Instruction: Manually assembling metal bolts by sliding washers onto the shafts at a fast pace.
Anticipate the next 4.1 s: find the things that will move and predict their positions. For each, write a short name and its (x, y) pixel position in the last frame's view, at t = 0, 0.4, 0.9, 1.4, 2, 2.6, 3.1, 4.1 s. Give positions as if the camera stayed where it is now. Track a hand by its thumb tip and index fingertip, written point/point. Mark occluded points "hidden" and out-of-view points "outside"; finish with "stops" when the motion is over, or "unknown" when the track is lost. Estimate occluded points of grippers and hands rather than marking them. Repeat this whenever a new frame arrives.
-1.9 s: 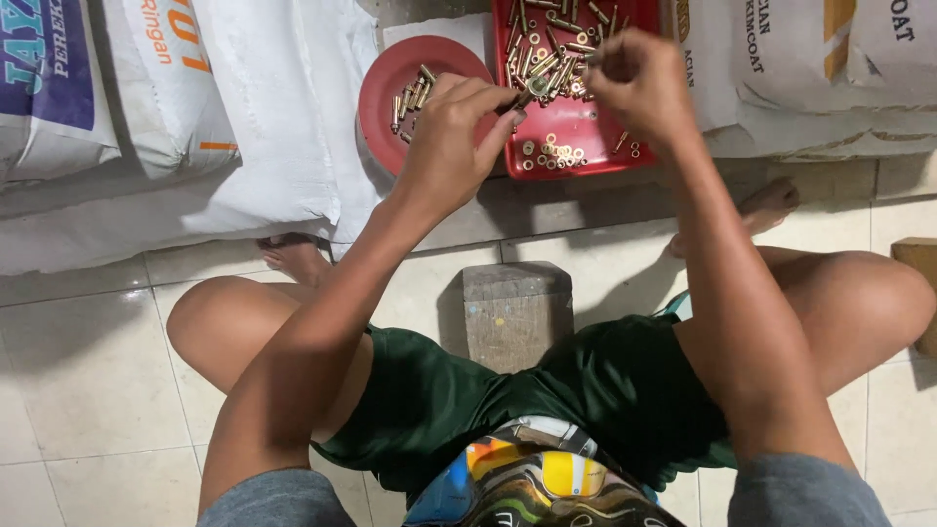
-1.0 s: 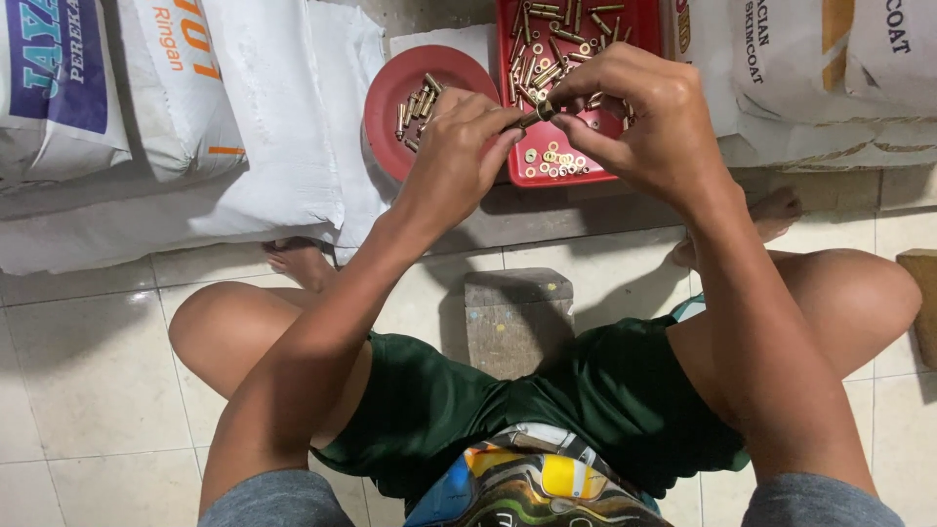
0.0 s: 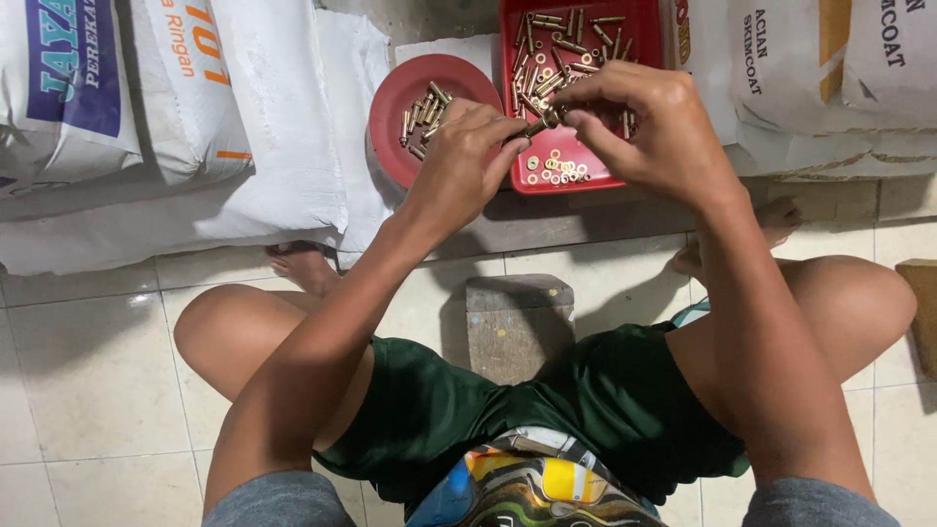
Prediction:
brass anchor bolt: (536, 126) (537, 125) (536, 124) (535, 124) (536, 124) (512, 111) (468, 107) hidden
flat metal washer: (550, 119) (550, 116) (551, 113) (553, 114) (551, 115) (529, 105) (486, 104) hidden
small hex nut: (559, 114) (556, 112) (558, 109) (559, 110) (560, 109) (535, 102) hidden hidden
left hand: (528, 146)/(530, 120) (528, 144)/(532, 119) (527, 143)/(530, 120) (526, 142)/(528, 118) (526, 143)/(529, 119) (502, 129)/(504, 111) (448, 113)/(448, 101) (504, 117)/(500, 86)
right hand: (571, 111)/(558, 102) (557, 119)/(560, 105) (559, 93)/(585, 119) (566, 101)/(569, 81) (565, 84)/(605, 123) (533, 109)/(533, 97) (490, 102)/(498, 109) (543, 84)/(544, 66)

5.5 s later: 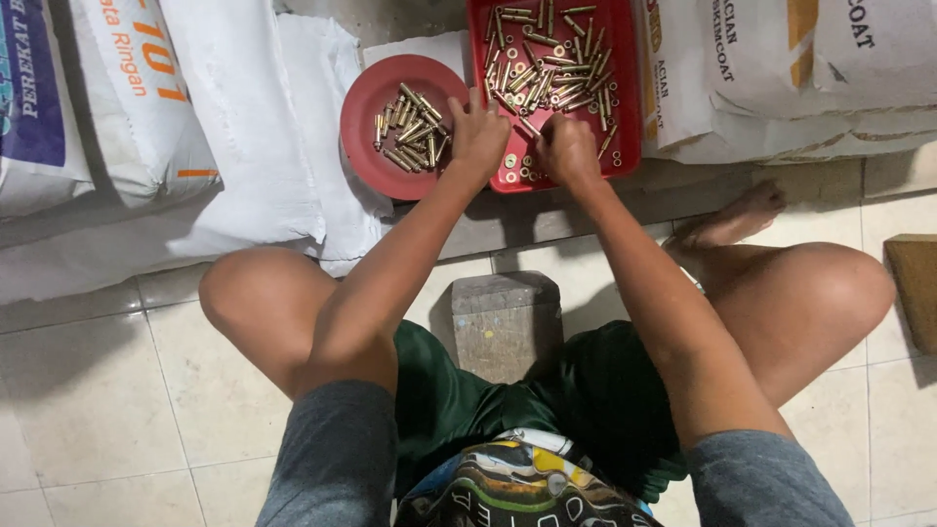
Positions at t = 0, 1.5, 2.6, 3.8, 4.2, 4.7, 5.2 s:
brass anchor bolt: (529, 129) (514, 99) (486, 102) (505, 89) (497, 85) (483, 74) (472, 80)
flat metal washer: hidden hidden hidden (515, 78) (505, 71) (492, 57) (479, 64)
left hand: (493, 149)/(497, 137) (517, 87)/(534, 118) (495, 113)/(494, 111) (501, 109)/(505, 88) (495, 104)/(499, 97) (489, 90)/(479, 97) (476, 96)/(468, 97)
right hand: (542, 138)/(548, 136) (535, 123)/(508, 53) (524, 154)/(532, 143) (522, 70)/(520, 63) (508, 73)/(505, 61) (517, 59)/(508, 57) (511, 174)/(517, 165)

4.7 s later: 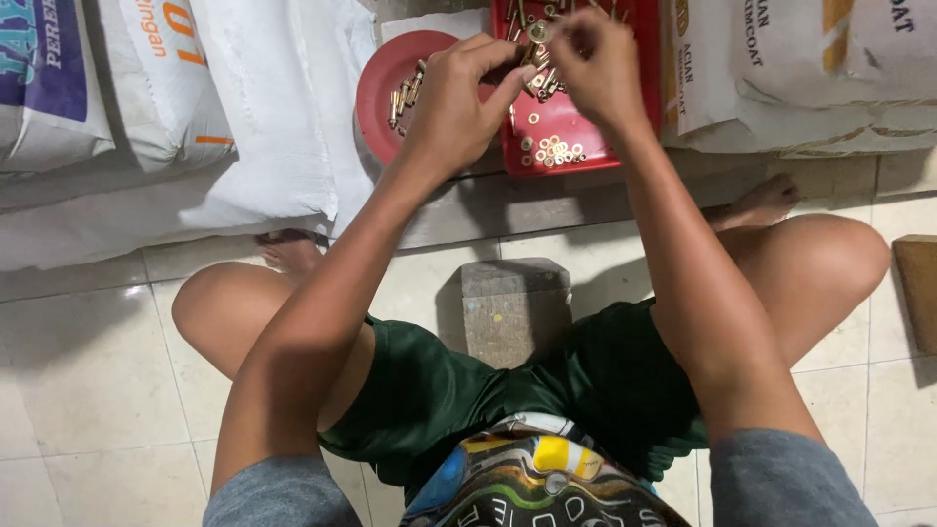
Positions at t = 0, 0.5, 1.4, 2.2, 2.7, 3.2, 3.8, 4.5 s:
brass anchor bolt: (527, 50) (514, 56) (522, 68) (520, 65) (541, 68) (545, 67) stops
flat metal washer: (537, 32) (523, 40) (531, 52) (533, 49) (553, 56) stops
left hand: (533, 67)/(521, 74) (518, 73)/(508, 73) (525, 82)/(518, 76) (523, 80)/(520, 69) (532, 89)/(537, 69) stops
right hand: (553, 39)/(544, 37) (531, 161)/(537, 151) (543, 145)/(548, 130) (555, 96)/(548, 84) (566, 52)/(564, 36) (560, 61)/(573, 43) (553, 62)/(574, 46) (561, 57)/(571, 44)

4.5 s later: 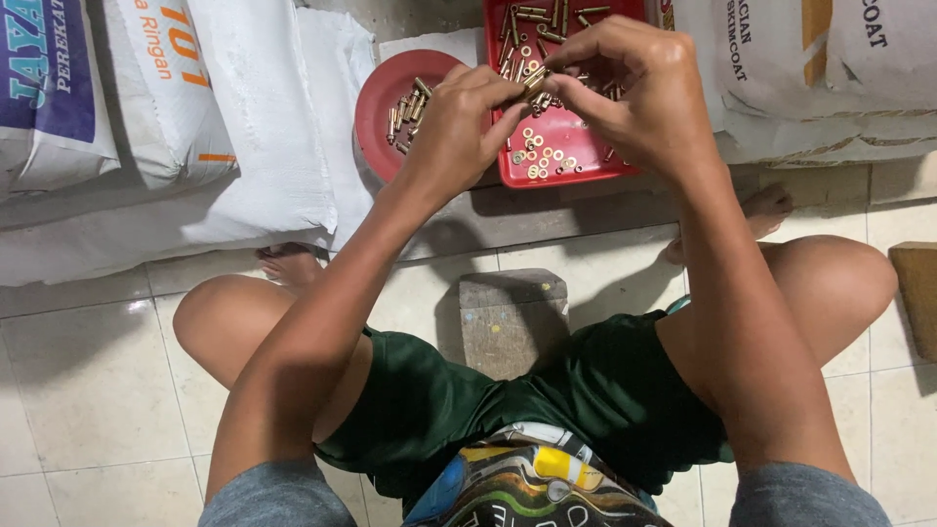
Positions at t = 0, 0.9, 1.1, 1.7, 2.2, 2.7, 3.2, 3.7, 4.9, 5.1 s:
brass anchor bolt: (533, 81) (526, 43) (533, 50) (544, 51) (546, 54) (543, 58) (540, 57) (542, 58) (494, 63) (478, 75)
flat metal washer: (545, 73) (552, 30) (552, 45) (563, 48) (569, 50) (569, 56) (566, 56) (570, 55) (520, 61) (496, 69)
small hex nut: hidden (557, 25) (561, 42) (571, 46) (577, 49) (579, 54) (574, 54) (579, 53) (529, 60) (510, 62)
left hand: (525, 107)/(527, 85) (497, 60)/(509, 41) (502, 68)/(518, 49) (507, 70)/(519, 51) (508, 68)/(521, 48) (510, 70)/(520, 46) (508, 67)/(518, 46) (510, 69)/(521, 46) (478, 67)/(483, 52) (460, 90)/(459, 72)
right hand: (544, 77)/(553, 64) (564, 35)/(557, 1) (564, 43)/(563, 19) (581, 41)/(575, 24) (576, 54)/(579, 32) (618, 5)/(595, 57) (572, 65)/(580, 39) (606, 15)/(585, 51) (527, 54)/(532, 61) (501, 59)/(503, 78)

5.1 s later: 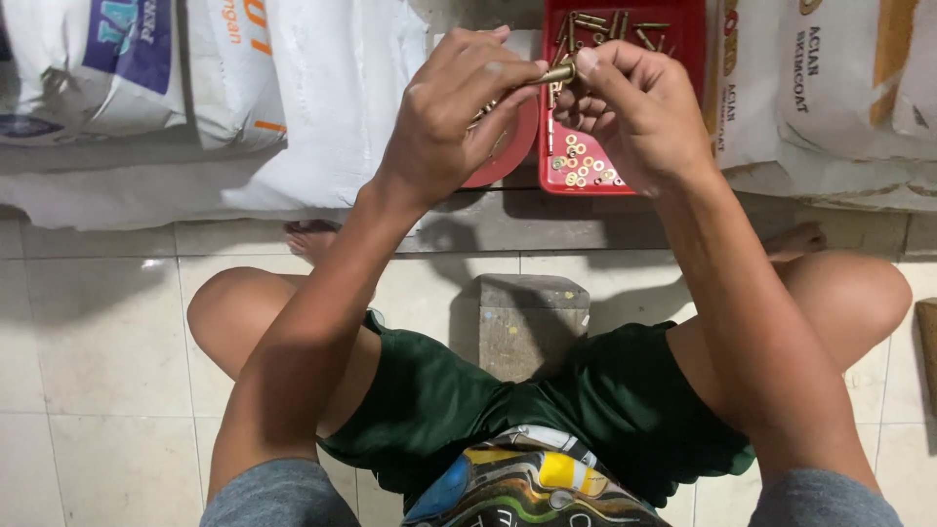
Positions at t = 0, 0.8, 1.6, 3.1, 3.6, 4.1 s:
brass anchor bolt: (555, 75) (489, 74) hidden hidden hidden hidden
brass anchor bolt: hidden hidden hidden (632, 140) (619, 88) (618, 88)
flat metal washer: (574, 70) (507, 69) hidden hidden hidden hidden
small hex nut: (585, 66) (515, 68) hidden hidden hidden hidden
left hand: (537, 87)/(541, 69) (476, 90)/(473, 68) (526, 93)/(509, 13) (628, 146)/(640, 137) (606, 84)/(610, 75) (606, 107)/(610, 104)
right hand: (579, 61)/(576, 80) (512, 75)/(509, 65) (567, 54)/outside (633, 138)/(637, 128) (635, 93)/(637, 85) (640, 79)/(640, 82)

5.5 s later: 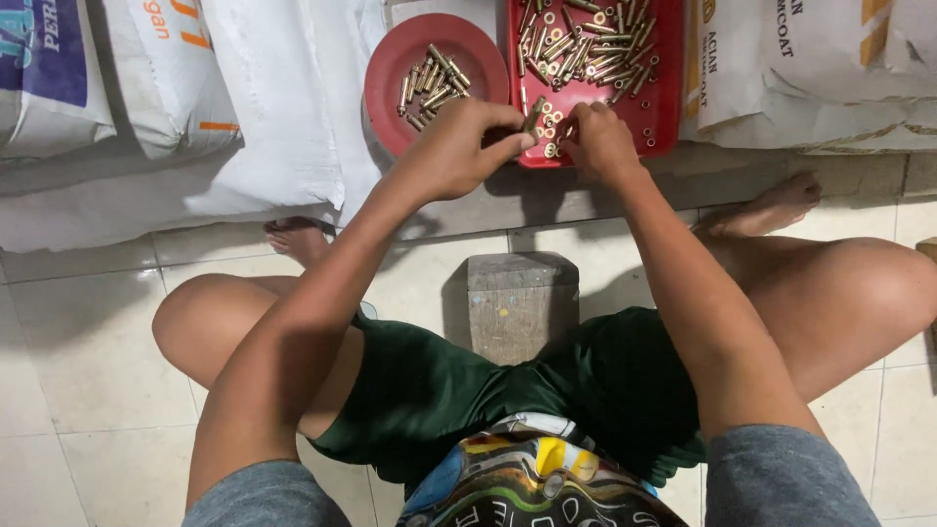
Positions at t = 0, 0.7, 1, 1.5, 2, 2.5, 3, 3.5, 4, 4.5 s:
brass anchor bolt: (533, 116) (538, 117) (539, 121) (531, 102) (532, 95) (529, 86) (524, 95) (527, 98) (530, 83) (550, 83)
flat metal washer: hidden hidden hidden hidden (547, 79) (540, 77) (535, 82) (542, 86) (543, 69) (566, 74)
small hex nut: hidden hidden hidden hidden hidden hidden hidden hidden (574, 48) (575, 69)
left hand: (521, 144)/(520, 149) (524, 145)/(534, 143) (523, 147)/(534, 145) (527, 127)/(527, 127) (524, 111)/(533, 83) (520, 109)/(534, 97) (525, 111)/(524, 107) (524, 114)/(519, 111) (529, 100)/(532, 79) (538, 101)/(542, 75)
right hand: (567, 147)/(571, 126) (557, 146)/(564, 134) (557, 146)/(560, 139) (568, 96)/(565, 100) (557, 68)/(563, 86) (537, 80)/(540, 59) (562, 131)/(593, 139) (558, 155)/(567, 148) (570, 58)/(574, 39) (573, 63)/(577, 48)

